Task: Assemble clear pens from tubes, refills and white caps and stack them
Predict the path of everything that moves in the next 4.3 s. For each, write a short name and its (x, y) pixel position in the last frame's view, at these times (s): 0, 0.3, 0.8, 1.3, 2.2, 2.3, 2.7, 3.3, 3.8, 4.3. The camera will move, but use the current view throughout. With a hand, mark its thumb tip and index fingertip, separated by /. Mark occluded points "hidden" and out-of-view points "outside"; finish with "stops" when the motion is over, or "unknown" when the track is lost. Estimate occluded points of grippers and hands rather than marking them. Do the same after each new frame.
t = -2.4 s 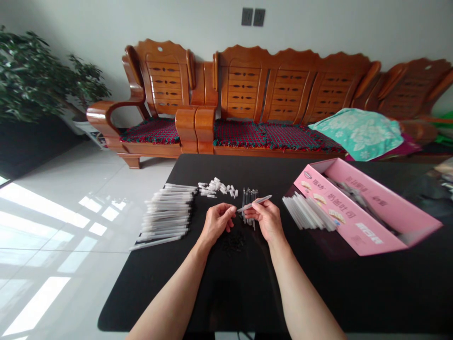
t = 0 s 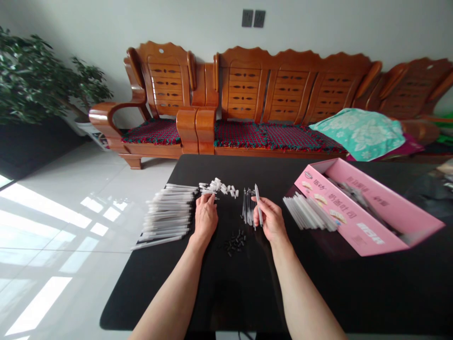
clear pen tube: (258, 204) (254, 202) (239, 210) (238, 212) (235, 213) (235, 212) (173, 213) hidden hidden hidden
white pen cap: (212, 196) (215, 201) (223, 203) (224, 203) (225, 207) (224, 208) hidden hidden hidden hidden
left hand: (214, 205)/(217, 196) (215, 207)/(219, 204) (219, 202)/(225, 202) (226, 202)/(229, 201) (229, 204)/(231, 207) (227, 204)/(229, 206) (156, 211)/(156, 213) (145, 218)/(142, 216) (179, 207)/(178, 202) (242, 212)/(243, 208)
right hand: (259, 200)/(253, 199) (255, 202)/(248, 198) (243, 213)/(239, 209) (241, 215)/(237, 211) (241, 215)/(236, 215) (243, 212)/(238, 213) (258, 202)/(251, 205) (269, 202)/(267, 204) (291, 211)/(293, 212) unknown

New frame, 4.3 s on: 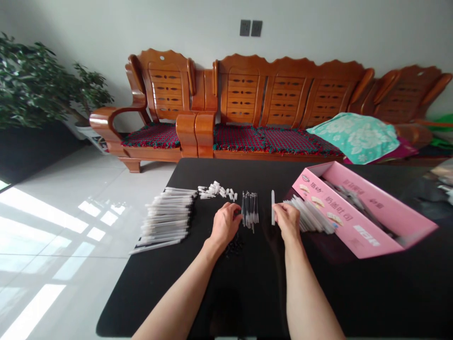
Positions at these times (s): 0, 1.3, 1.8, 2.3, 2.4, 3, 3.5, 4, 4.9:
clear pen tube: hidden (273, 199) (279, 200) (275, 200) (270, 201) (267, 204) (270, 204) (264, 205) (259, 206)
black pen tip: hidden hidden hidden hidden hidden hidden (234, 223) (236, 211) (241, 212)
left hand: (240, 215)/(242, 211) (229, 211)/(230, 213) (230, 213)/(235, 213) (235, 214)/(238, 213) (241, 215)/(240, 212) (235, 206)/(235, 203) (234, 222)/(237, 222) (236, 209)/(236, 210) (242, 212)/(240, 214)

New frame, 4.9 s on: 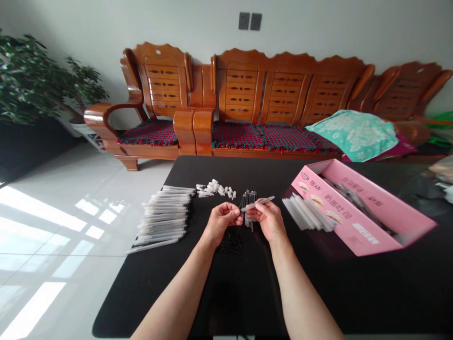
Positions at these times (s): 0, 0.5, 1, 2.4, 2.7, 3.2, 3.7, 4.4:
clear pen tube: (258, 204) (258, 204) (257, 204) (257, 203) (259, 204) (256, 206) (255, 207) (241, 209)
black pen tip: (240, 211) (241, 212) (240, 212) (243, 214) (254, 223) (252, 226) (255, 229) hidden
white pen cap: hidden hidden hidden hidden hidden (212, 199) (209, 205) (223, 199)
left hand: (241, 210)/(239, 212) (244, 212)/(238, 211) (243, 211)/(239, 215) (245, 217)/(241, 219) (224, 202)/(222, 190) (212, 206)/(216, 197) (211, 209)/(211, 205) (224, 201)/(227, 198)
right hand: (256, 204)/(257, 203) (255, 204)/(256, 203) (255, 204)/(257, 203) (255, 204)/(255, 204) (259, 202)/(257, 202) (256, 204)/(253, 204) (255, 204)/(251, 206) (246, 211)/(238, 211)

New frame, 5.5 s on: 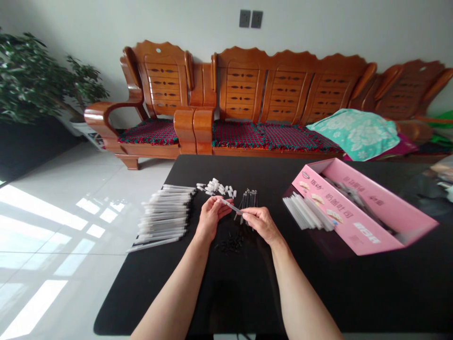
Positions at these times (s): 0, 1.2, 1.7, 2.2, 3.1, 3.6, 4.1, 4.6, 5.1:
clear pen tube: (237, 210) (239, 213) (238, 210) (162, 215) hidden hidden hidden hidden hidden
clear pen tube: hidden hidden hidden hidden (289, 206) (290, 205) (279, 200) (265, 202) (274, 199)
left hand: (223, 197)/(223, 200) (231, 201)/(232, 206) (225, 198)/(227, 203) (142, 210)/(145, 212) (182, 200)/(184, 196) (216, 206)/(220, 200) (216, 204)/(219, 202) (236, 216)/(234, 217) (226, 211)/(228, 213)
right hand: (243, 214)/(237, 216) (243, 215)/(241, 223) (249, 208)/(242, 214) (256, 203)/(250, 205) (292, 212)/(293, 211) (291, 209)/(291, 214) (280, 197)/(278, 202) (264, 199)/(264, 204) (276, 197)/(276, 200)

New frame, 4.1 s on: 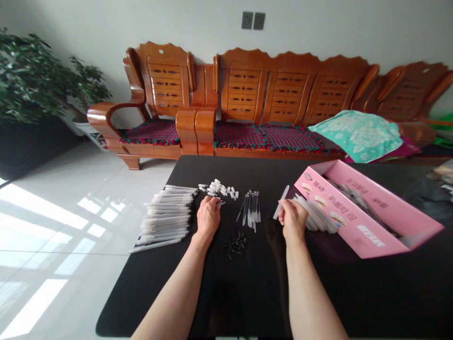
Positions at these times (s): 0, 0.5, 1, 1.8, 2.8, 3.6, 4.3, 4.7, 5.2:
clear pen tube: (281, 202) (267, 204) (277, 200) (274, 202) (266, 205) (264, 204) (261, 205) (265, 204) (265, 204)
white pen cap: hidden hidden hidden hidden (218, 201) (238, 214) (239, 214) (223, 203) (222, 208)
left hand: (218, 205)/(221, 203) (238, 217)/(236, 218) (228, 212)/(230, 215) (233, 213)/(234, 216) (218, 206)/(221, 203) (244, 216)/(241, 212) (243, 212)/(242, 213) (221, 202)/(221, 202) (225, 209)/(227, 207)
right hand: (282, 199)/(280, 204) (267, 201)/(266, 206) (278, 199)/(278, 202) (274, 200)/(274, 203) (268, 205)/(267, 203) (264, 203)/(266, 202) (261, 204)/(263, 203) (266, 203)/(267, 203) (266, 203)/(267, 203)

